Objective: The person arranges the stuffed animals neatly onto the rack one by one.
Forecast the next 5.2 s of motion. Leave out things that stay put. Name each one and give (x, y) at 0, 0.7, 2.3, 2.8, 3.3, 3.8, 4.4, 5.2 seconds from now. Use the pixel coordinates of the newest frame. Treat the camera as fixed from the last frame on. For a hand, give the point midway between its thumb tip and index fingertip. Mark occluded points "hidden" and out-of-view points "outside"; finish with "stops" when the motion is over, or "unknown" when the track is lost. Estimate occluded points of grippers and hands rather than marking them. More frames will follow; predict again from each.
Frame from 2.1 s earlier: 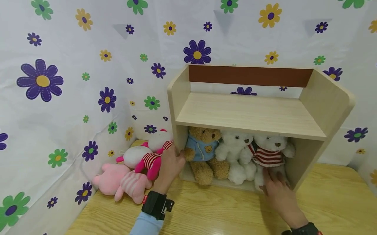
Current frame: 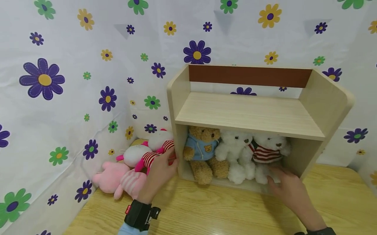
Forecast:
pink frog plush: (122, 180) (119, 177) (132, 168) (136, 174) (136, 171) (137, 170) (136, 170) (132, 170)
left hand: (173, 151) (136, 175) (115, 163) (124, 170) (122, 168) (123, 169) (129, 171) (128, 173)
right hand: (257, 169) (298, 162) (292, 165) stops

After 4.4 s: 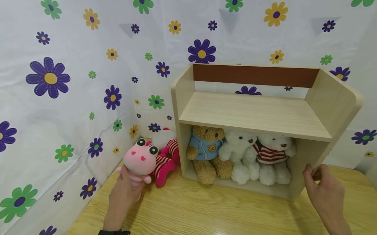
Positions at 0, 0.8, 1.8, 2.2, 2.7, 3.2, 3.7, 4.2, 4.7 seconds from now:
pink frog plush: (139, 168) (136, 169) (134, 170) (132, 164) (138, 154) (154, 157) (187, 148) (245, 157) (269, 171)
left hand: (133, 170) (132, 172) (132, 173) (132, 168) (139, 161) (155, 169) (184, 160) (224, 163) (244, 174)

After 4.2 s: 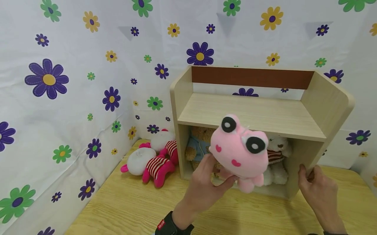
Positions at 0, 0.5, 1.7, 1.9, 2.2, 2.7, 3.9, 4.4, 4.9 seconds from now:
pink frog plush: (242, 157) (266, 170) (306, 128) (308, 112) (305, 99) (298, 88) (293, 82) (295, 80) (296, 78)
left hand: (222, 163) (242, 174) (274, 144) (275, 130) (274, 116) (276, 105) (276, 111) (279, 116) (278, 117)

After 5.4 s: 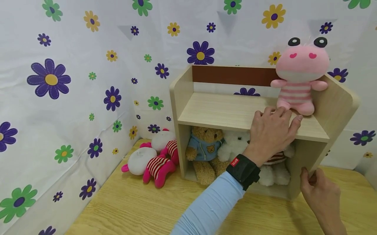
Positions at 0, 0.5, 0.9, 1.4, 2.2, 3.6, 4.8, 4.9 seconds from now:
left hand: (280, 117) (282, 123) (290, 132) (291, 157) (217, 174) (169, 173) (149, 161) (144, 156)

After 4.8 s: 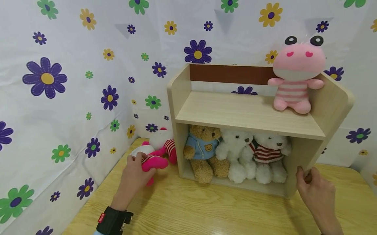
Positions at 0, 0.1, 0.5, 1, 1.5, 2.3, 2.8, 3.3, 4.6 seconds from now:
pink and white panda plush with yellow glasses: (148, 159) (149, 156) (151, 151) (153, 161) (153, 163) (155, 161) (155, 161) (149, 160) (138, 149)
left hand: (147, 160) (142, 155) (129, 150) (127, 159) (133, 160) (144, 161) (144, 161) (139, 163) (136, 155)

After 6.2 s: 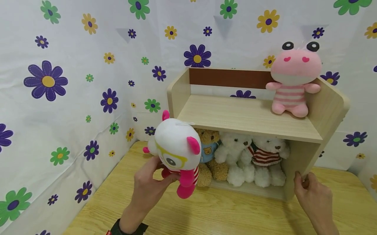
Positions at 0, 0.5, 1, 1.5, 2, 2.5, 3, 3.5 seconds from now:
pink and white panda plush with yellow glasses: (179, 155) (191, 146) (207, 124) (226, 91) (232, 80) (236, 77) (242, 75) (249, 76)
left hand: (172, 164) (182, 158) (194, 137) (211, 108) (218, 99) (220, 95) (227, 92) (236, 94)
right hand: (287, 176) (287, 177) (286, 172) (291, 168) stops

